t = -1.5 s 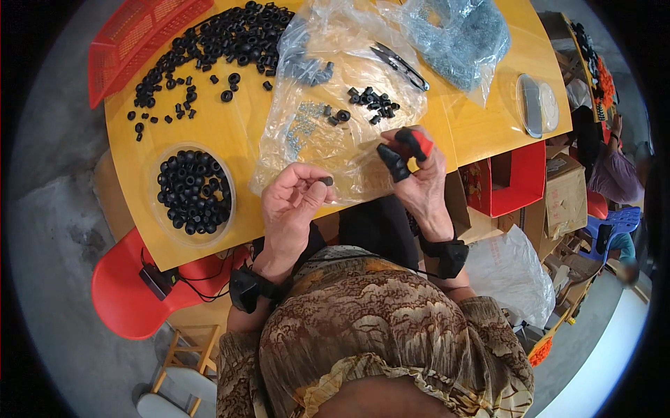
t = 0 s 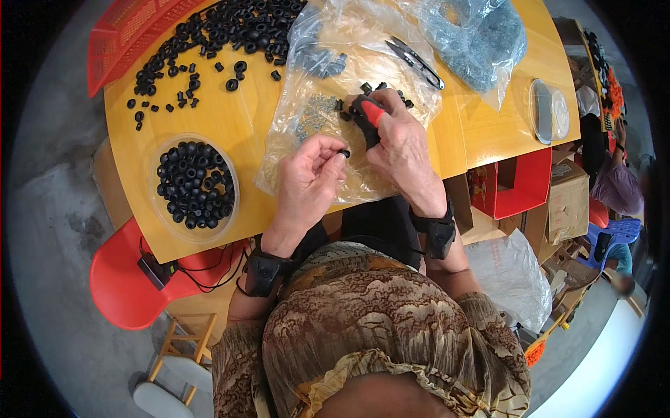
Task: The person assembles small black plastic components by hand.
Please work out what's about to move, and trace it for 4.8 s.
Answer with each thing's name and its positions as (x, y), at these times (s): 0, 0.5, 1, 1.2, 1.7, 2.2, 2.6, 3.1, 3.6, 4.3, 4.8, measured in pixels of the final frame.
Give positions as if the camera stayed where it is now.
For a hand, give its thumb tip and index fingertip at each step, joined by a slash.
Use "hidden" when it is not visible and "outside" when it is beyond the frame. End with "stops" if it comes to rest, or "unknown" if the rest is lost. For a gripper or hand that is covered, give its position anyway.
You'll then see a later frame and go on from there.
round black plastic bead shell: (355, 111) (367, 132) (313, 200) (303, 207) (305, 194) (305, 192) (318, 186) (336, 194) (338, 201) stops
small black plastic plunger: (344, 154) (340, 138) hidden hidden hidden hidden hidden hidden hidden hidden hidden
small black plastic plunger: hidden hidden (336, 128) (336, 128) (344, 121) (353, 115) (349, 181) (345, 196) (348, 207) (349, 202) (352, 207)
left hand: (341, 157)/(345, 150) (333, 150)/(336, 131) (305, 188)/(320, 181) (297, 196)/(311, 196) (302, 184)/(317, 177) (300, 184)/(315, 173) (314, 180)/(325, 171) (336, 189)/(339, 177) (343, 198)/(344, 186) stops
right hand: (373, 134)/(365, 109) (369, 147)/(370, 126) (320, 208)/(313, 189) (329, 198)/(330, 181) (365, 129)/(364, 116) (358, 126)/(358, 108) (357, 177)/(356, 147) (355, 191)/(353, 167) (359, 207)/(354, 191) (359, 201)/(356, 187) (356, 212)/(360, 195)

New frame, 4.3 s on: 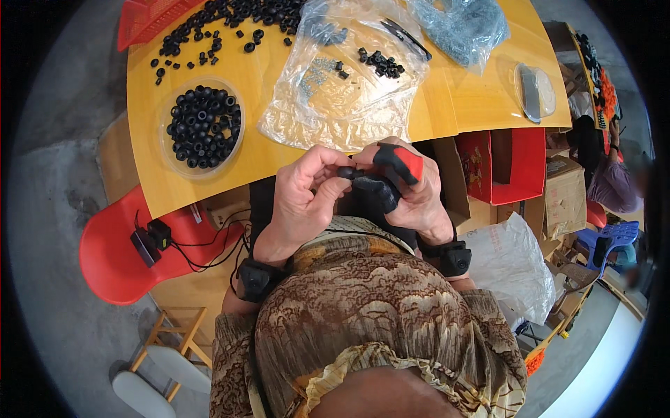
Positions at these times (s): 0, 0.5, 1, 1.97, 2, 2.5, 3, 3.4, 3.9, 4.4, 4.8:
round black plastic bead shell: (344, 172) (345, 175) (348, 178) (349, 184) (349, 184) (347, 182) (348, 180) (346, 176) (343, 183) (332, 171) (308, 139)
small black plastic plunger: (357, 173) (360, 179) (363, 185) (366, 192) (366, 192) (360, 182) (357, 180) (356, 178) (349, 188) (365, 144) (388, 84)
left hand: (348, 176)/(348, 166) (351, 177)/(350, 166) (351, 181)/(350, 169) (352, 188)/(352, 175) (352, 188)/(351, 175) (349, 186)/(351, 178) (350, 183)/(352, 175) (350, 178)/(348, 170) (348, 188)/(348, 179) (337, 176)/(335, 168) (307, 141)/(312, 130)
right hand: (365, 180)/(364, 162) (362, 192)/(367, 172) (361, 195)/(370, 178) (371, 193)/(373, 181) (371, 190)/(374, 181) (367, 190)/(371, 180) (367, 190)/(367, 185) (358, 190)/(362, 176) (360, 191)/(362, 187) (377, 146)/(381, 142) (391, 94)/(393, 86)

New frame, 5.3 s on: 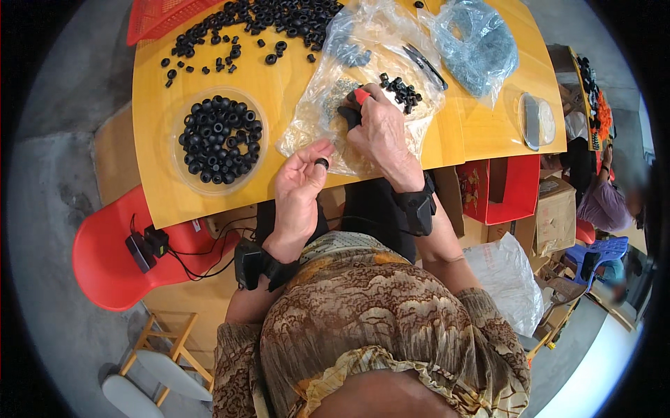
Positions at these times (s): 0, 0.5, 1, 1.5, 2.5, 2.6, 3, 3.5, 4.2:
round black plastic bead shell: (321, 163) (320, 162) (319, 161) (329, 146) (337, 139) (334, 137) (337, 135) (342, 132) (343, 137)
small metal spring: hidden hidden hidden (345, 130) (348, 143) (347, 142) (348, 139) (353, 142) (353, 152)
right hand: (362, 120)/(357, 109) (362, 129)/(369, 122) (369, 123)/(371, 113) (357, 136)/(360, 126) (354, 147)/(353, 134) (354, 148)/(353, 135) (354, 148)/(353, 136) (359, 149)/(361, 140) (359, 157)/(363, 151)

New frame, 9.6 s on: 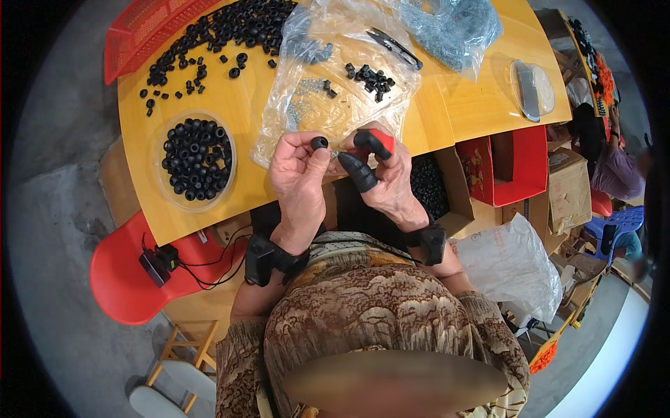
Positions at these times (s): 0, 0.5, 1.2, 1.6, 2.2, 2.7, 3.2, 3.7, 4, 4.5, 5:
round black plastic bead shell: (319, 143) (316, 143) (319, 143) (320, 144) (312, 136) (319, 145) (325, 143) (327, 141) (321, 137) (319, 106) (294, 143)
small metal spring: (335, 154) (331, 158) (335, 151) (333, 151) (327, 155) (333, 164) (339, 160) (338, 155) (343, 154) (348, 161) (354, 168)
left hand: (326, 146)/(318, 138) (323, 147)/(315, 139) (329, 148)/(315, 139) (329, 149)/(316, 139) (313, 139)/(310, 133) (324, 147)/(316, 140) (329, 147)/(324, 140) (328, 144)/(325, 139) (325, 141)/(321, 134) (318, 112)/(317, 105) (296, 146)/(297, 137)
right hand: (343, 160)/(350, 154) (335, 167)/(344, 160) (339, 162)/(345, 155) (339, 160)/(346, 153) (339, 161)/(336, 150) (346, 165)/(343, 158) (356, 165)/(352, 155) (354, 169)/(355, 157) (351, 159)/(358, 151) (515, 140)/(517, 130) (359, 175)/(368, 163)

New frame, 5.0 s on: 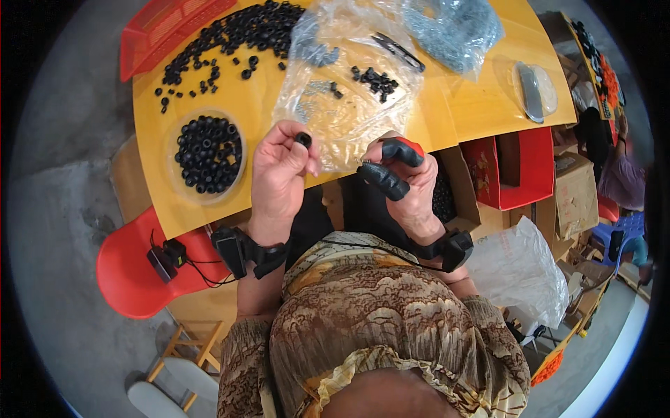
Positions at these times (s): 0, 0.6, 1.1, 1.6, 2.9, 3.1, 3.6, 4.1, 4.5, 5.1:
round black plastic bead shell: (303, 140) (292, 181) (302, 201) (312, 210) (315, 182) (317, 180) (319, 179) (325, 157) (323, 159) (334, 172)
small black plastic plunger: (383, 98) (383, 98) (383, 98) (383, 98) (387, 95) (389, 94) (400, 95) (332, 171) (333, 176) (349, 178)
small metal spring: (361, 165) (348, 169) (321, 204) (328, 211) (318, 182) (320, 180) (322, 179) (327, 156) (325, 159) (339, 171)
left hand: (305, 143)/(306, 135) (292, 187)/(293, 174) (306, 207)/(302, 194) (318, 215)/(314, 205) (312, 185)/(318, 175) (313, 184)/(321, 175) (318, 181)/(323, 174) (327, 161)/(325, 152) (327, 165)/(322, 155) (339, 174)/(333, 162)
right hand: (367, 172)/(375, 160) (366, 162)/(368, 157) (323, 215)/(329, 205) (337, 218)/(336, 213) (402, 104)/(410, 103) (403, 106)/(409, 105) (398, 97)/(399, 93) (338, 177)/(338, 164) (337, 195)/(343, 165) (354, 186)/(357, 168)

